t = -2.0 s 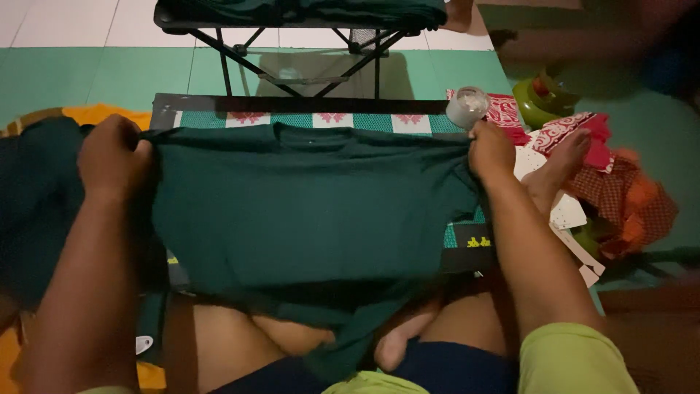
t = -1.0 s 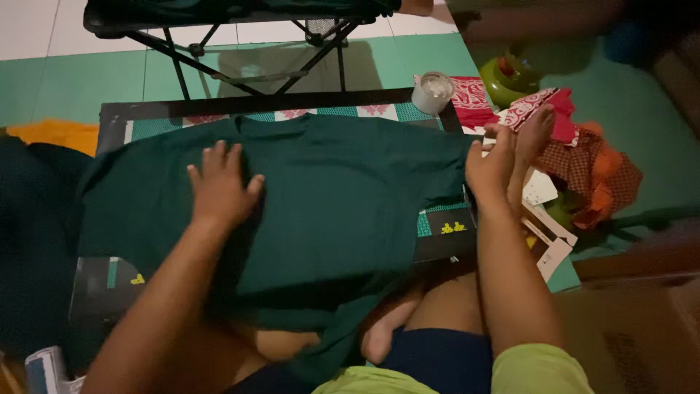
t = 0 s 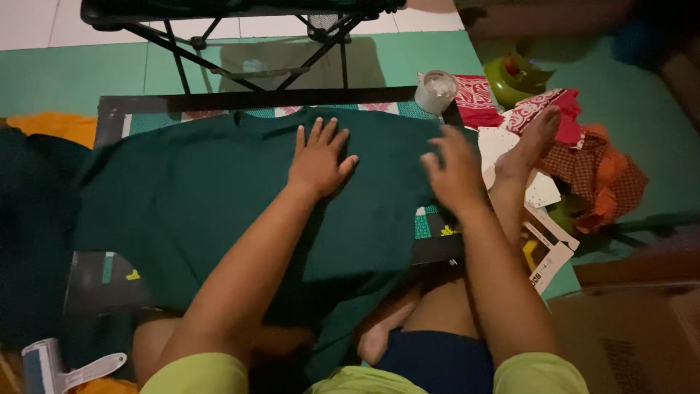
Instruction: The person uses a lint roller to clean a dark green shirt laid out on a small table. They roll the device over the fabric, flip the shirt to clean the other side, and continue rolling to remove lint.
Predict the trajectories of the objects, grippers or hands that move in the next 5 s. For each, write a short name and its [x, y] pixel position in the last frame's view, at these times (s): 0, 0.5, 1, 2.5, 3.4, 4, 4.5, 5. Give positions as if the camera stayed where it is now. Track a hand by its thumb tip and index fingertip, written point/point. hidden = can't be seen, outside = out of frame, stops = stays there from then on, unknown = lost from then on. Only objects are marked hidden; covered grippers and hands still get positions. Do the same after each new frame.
dark green t-shirt: [268, 208] [298, 205] [284, 208] [266, 209] [294, 207] stops
white lint roller: [52, 370] [52, 370] [52, 370] [366, 155] [349, 153] [440, 152] [475, 150] [480, 142]
left hand: [357, 159]/[345, 134] [231, 188]/[208, 158] outside [323, 162]/[326, 125] [307, 140]/[310, 117] stops
right hand: [431, 154]/[436, 140] [395, 175]/[410, 145] [381, 181]/[385, 148] [406, 143]/[391, 148] [367, 131]/[366, 131] [476, 137]/[517, 121] [507, 132]/[508, 134] [510, 123]/[540, 120]

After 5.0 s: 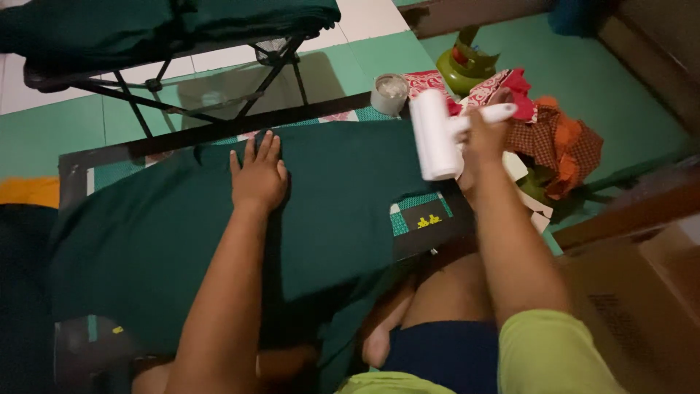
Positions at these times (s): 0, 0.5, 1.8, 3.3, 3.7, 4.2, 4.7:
dark green t-shirt: [279, 224] [275, 227] [277, 228] [278, 230] [268, 227] [286, 228] [296, 224]
white lint roller: [443, 132] [339, 174] [434, 159] [442, 155] [437, 175] [472, 167] [494, 158]
left hand: [280, 164]/[276, 141] [275, 167]/[276, 142] [276, 165]/[277, 140] [279, 172]/[264, 147] [176, 241]/[138, 228] [211, 238]/[182, 219] [148, 240]/[112, 230]
right hand: [466, 110]/[492, 102] [353, 149]/[355, 150] [461, 128]/[496, 104] [403, 167]/[399, 172] [391, 183]/[390, 185] [430, 177]/[425, 178] [442, 167]/[440, 167]

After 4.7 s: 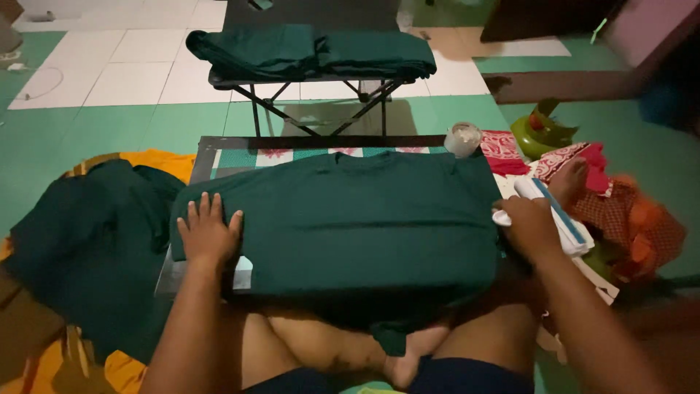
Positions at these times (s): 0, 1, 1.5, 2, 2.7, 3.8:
dark green t-shirt: [355, 230] [349, 228] [352, 236] [348, 250] [350, 236] [351, 233]
white lint roller: [552, 217] [433, 192] [473, 198] [353, 188] [291, 189] [319, 190]
left hand: [240, 212]/[217, 199] [352, 193]/[344, 174] [351, 194]/[345, 173] [365, 249]/[366, 236] [288, 209]/[283, 212] [295, 171]/[300, 176]
right hand: [498, 212]/[496, 213] [476, 157]/[465, 173] [496, 156]/[493, 167] [327, 237]/[327, 223] [356, 197]/[362, 178] [358, 195]/[363, 176]

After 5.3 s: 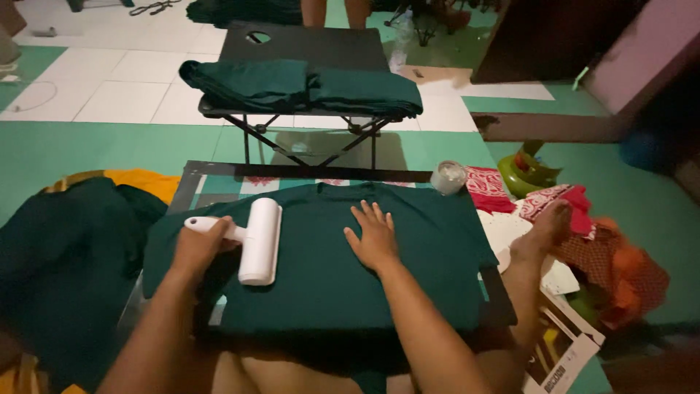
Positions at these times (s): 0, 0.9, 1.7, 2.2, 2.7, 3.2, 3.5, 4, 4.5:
dark green t-shirt: [334, 263] [337, 265] [344, 262] [342, 258] [349, 256] stops
white lint roller: [254, 240] [176, 215] [149, 251] [225, 244] [139, 258] [259, 230] [221, 237] [213, 214] [292, 228]
left hand: [239, 221]/[225, 226] [126, 208]/[125, 220] [121, 232]/[111, 249] [183, 228]/[185, 234] [104, 241]/[100, 253] [219, 215]/[221, 222] [189, 219]/[185, 226] [169, 206]/[177, 213] [270, 213]/[262, 216]
right hand: [346, 230]/[353, 210] [345, 230]/[352, 209] [345, 231]/[352, 211] [350, 223]/[360, 201] [358, 221]/[371, 199] stops

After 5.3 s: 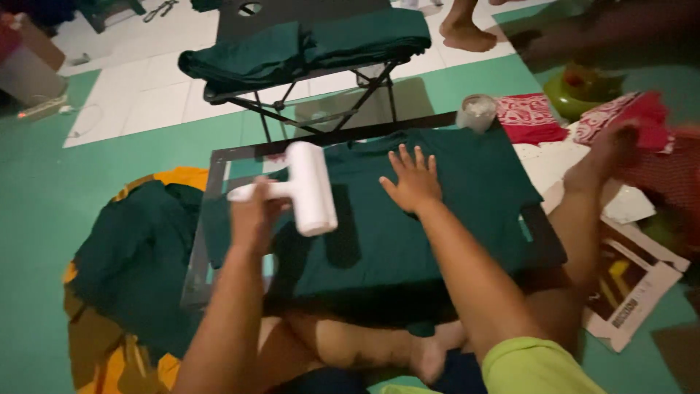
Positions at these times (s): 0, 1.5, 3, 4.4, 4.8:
white lint roller: [305, 188] [256, 136] [218, 166] stops
left hand: [261, 181]/[264, 186] [264, 180]/[260, 163] [296, 232]/[286, 226] [269, 195]/[264, 198] [297, 183]/[289, 177]
right hand: [382, 179]/[391, 155] [403, 235]/[403, 214] [438, 212]/[437, 195] [422, 154]/[420, 136] [427, 161]/[429, 146]

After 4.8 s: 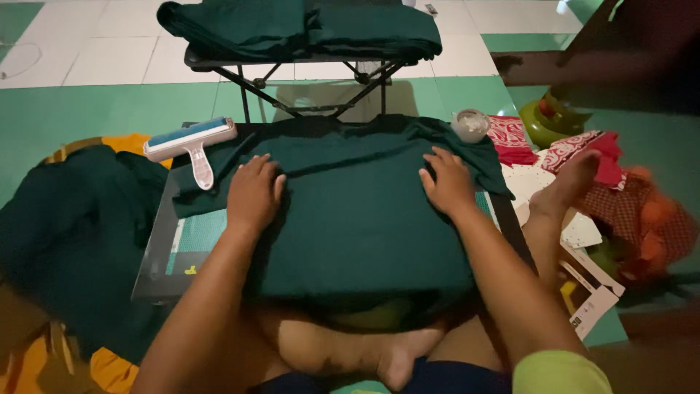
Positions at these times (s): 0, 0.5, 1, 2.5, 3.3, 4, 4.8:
white lint roller: [192, 143] [192, 143] [192, 143] [182, 155] [434, 205] [461, 184] [476, 197]
left hand: [286, 175]/[277, 166] [294, 151]/[284, 135] [279, 138]/[277, 132] [219, 196]/[209, 188] [368, 254]/[355, 228] [246, 216]/[244, 216] [226, 207]/[217, 213]
right hand: [421, 171]/[425, 156] [421, 160]/[423, 148] [411, 157]/[419, 135] [378, 223]/[375, 210] [425, 250]/[430, 254] [444, 226]/[447, 230] [474, 232]/[468, 235]

